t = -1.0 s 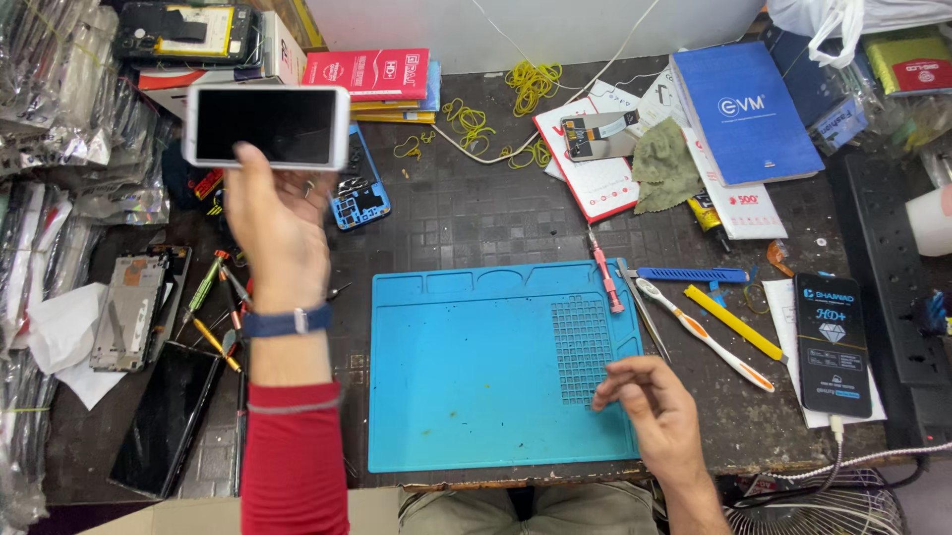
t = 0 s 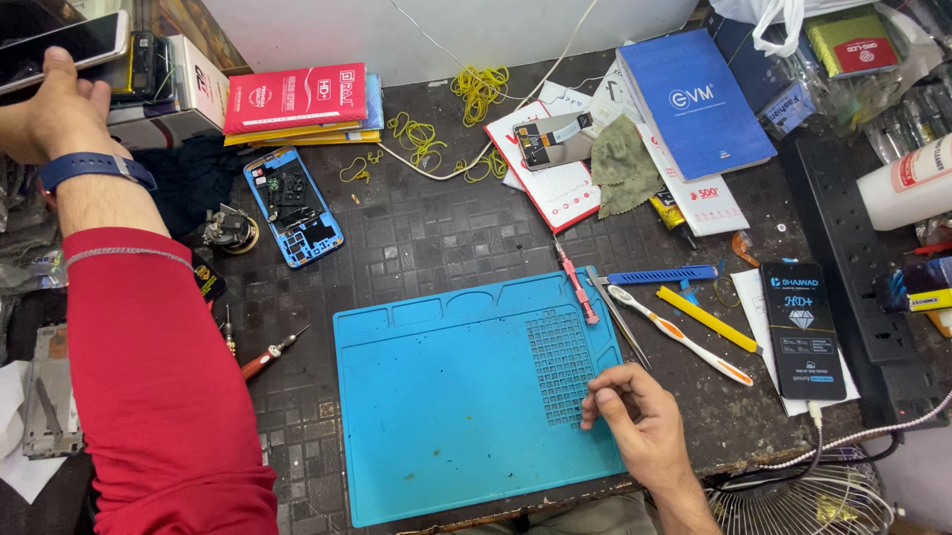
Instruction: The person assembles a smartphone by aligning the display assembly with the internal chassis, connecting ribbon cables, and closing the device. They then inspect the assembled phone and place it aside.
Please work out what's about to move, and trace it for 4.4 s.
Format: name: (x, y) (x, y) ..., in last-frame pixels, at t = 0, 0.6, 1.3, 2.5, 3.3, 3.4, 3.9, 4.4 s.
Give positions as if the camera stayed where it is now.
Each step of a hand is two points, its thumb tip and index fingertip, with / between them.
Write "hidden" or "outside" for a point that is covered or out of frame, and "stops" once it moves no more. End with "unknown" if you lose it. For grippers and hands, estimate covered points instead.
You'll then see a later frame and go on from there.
white smartphone: (54, 52) (77, 49) hidden hidden hidden hidden hidden hidden
black smartphone with printed screen protector: (803, 330) (803, 330) (803, 330) (758, 369) (498, 402) stops
left hand: (52, 41)/(58, 66) (86, 66)/(43, 64) (534, 440)/(544, 416) (510, 405)/(513, 374) (476, 367)/(497, 363) (470, 363)/(496, 361) (496, 381)/(510, 374) (490, 376)/(503, 369)
right hand: (600, 393)/(592, 390) (602, 391)/(594, 388) (730, 378)/(770, 354) (719, 412)/(814, 381) (489, 469)/(546, 398) (506, 462)/(543, 395) (539, 395)/(532, 388) (533, 396)/(529, 392)

